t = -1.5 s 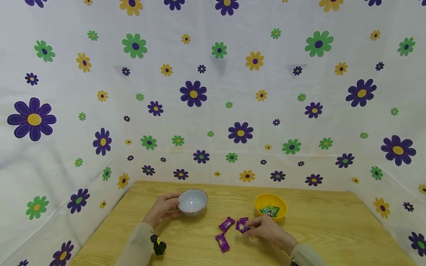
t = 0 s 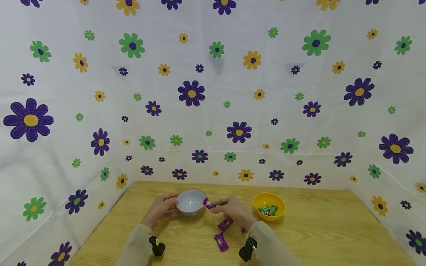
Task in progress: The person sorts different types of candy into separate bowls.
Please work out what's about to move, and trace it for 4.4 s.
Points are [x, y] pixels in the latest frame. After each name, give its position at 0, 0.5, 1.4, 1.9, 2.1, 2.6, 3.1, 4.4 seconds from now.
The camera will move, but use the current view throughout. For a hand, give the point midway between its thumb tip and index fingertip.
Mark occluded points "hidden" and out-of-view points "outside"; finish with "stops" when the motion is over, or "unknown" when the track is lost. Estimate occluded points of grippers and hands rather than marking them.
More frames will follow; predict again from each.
purple wrapped candy: [208, 204] [201, 197] [199, 195] [191, 206] stops
right hand: [205, 203] [197, 198] [195, 195] [195, 197] [196, 198] [205, 199] [214, 202] [220, 217]

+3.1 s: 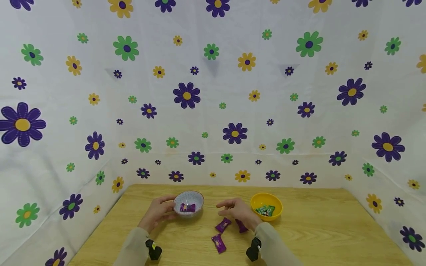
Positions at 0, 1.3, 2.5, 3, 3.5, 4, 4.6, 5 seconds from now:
purple wrapped candy: [223, 225] [222, 224] [220, 212] [215, 207] [203, 205] [198, 203] [194, 202] [192, 202]
right hand: [211, 204] [217, 219] [213, 209] [208, 204] [198, 203] [193, 202] [189, 200] [188, 201]

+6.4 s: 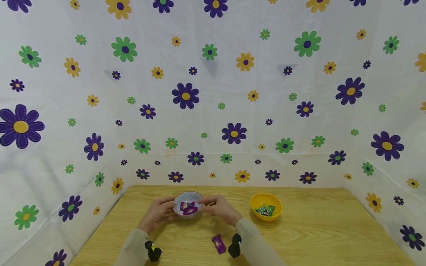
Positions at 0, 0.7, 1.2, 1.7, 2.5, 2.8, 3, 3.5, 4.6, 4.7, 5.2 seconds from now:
purple wrapped candy: [219, 244] [219, 244] [219, 244] [219, 244] [211, 244] [211, 243] [211, 243] [210, 238] [202, 221] [202, 221] [198, 210]
right hand: [194, 201] [202, 212] [206, 225] [209, 231] [207, 234] [207, 233] [207, 234] [207, 231] [199, 218] [199, 216] [195, 207]

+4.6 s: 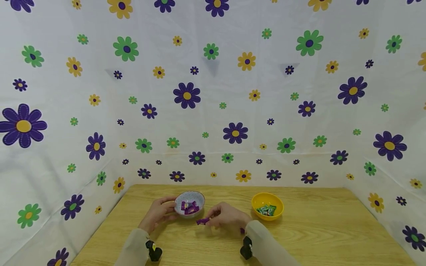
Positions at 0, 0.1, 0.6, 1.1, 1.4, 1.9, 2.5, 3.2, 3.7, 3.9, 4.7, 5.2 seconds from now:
purple wrapped candy: [204, 221] [203, 220] [199, 209] [196, 201] [195, 198] [196, 197] [195, 195] [196, 205] stops
right hand: [200, 217] [200, 216] [196, 207] [193, 199] [193, 197] [193, 196] [192, 193] [195, 196] [204, 197] [208, 199] [228, 208] [238, 215]

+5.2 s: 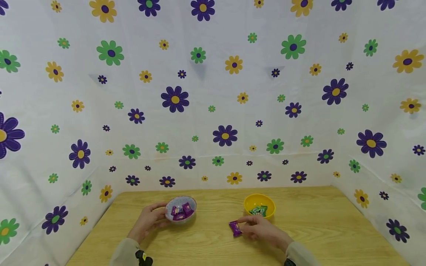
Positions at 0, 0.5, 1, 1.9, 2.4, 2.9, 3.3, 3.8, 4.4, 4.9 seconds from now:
purple wrapped candy: [236, 228] [232, 231] [231, 233] [228, 227] [224, 216] [218, 211] [212, 211] [203, 208] [189, 205] [185, 204]
right hand: [230, 218] [226, 224] [225, 227] [221, 224] [218, 214] [211, 209] [207, 208] [198, 206] [186, 204] [181, 202]

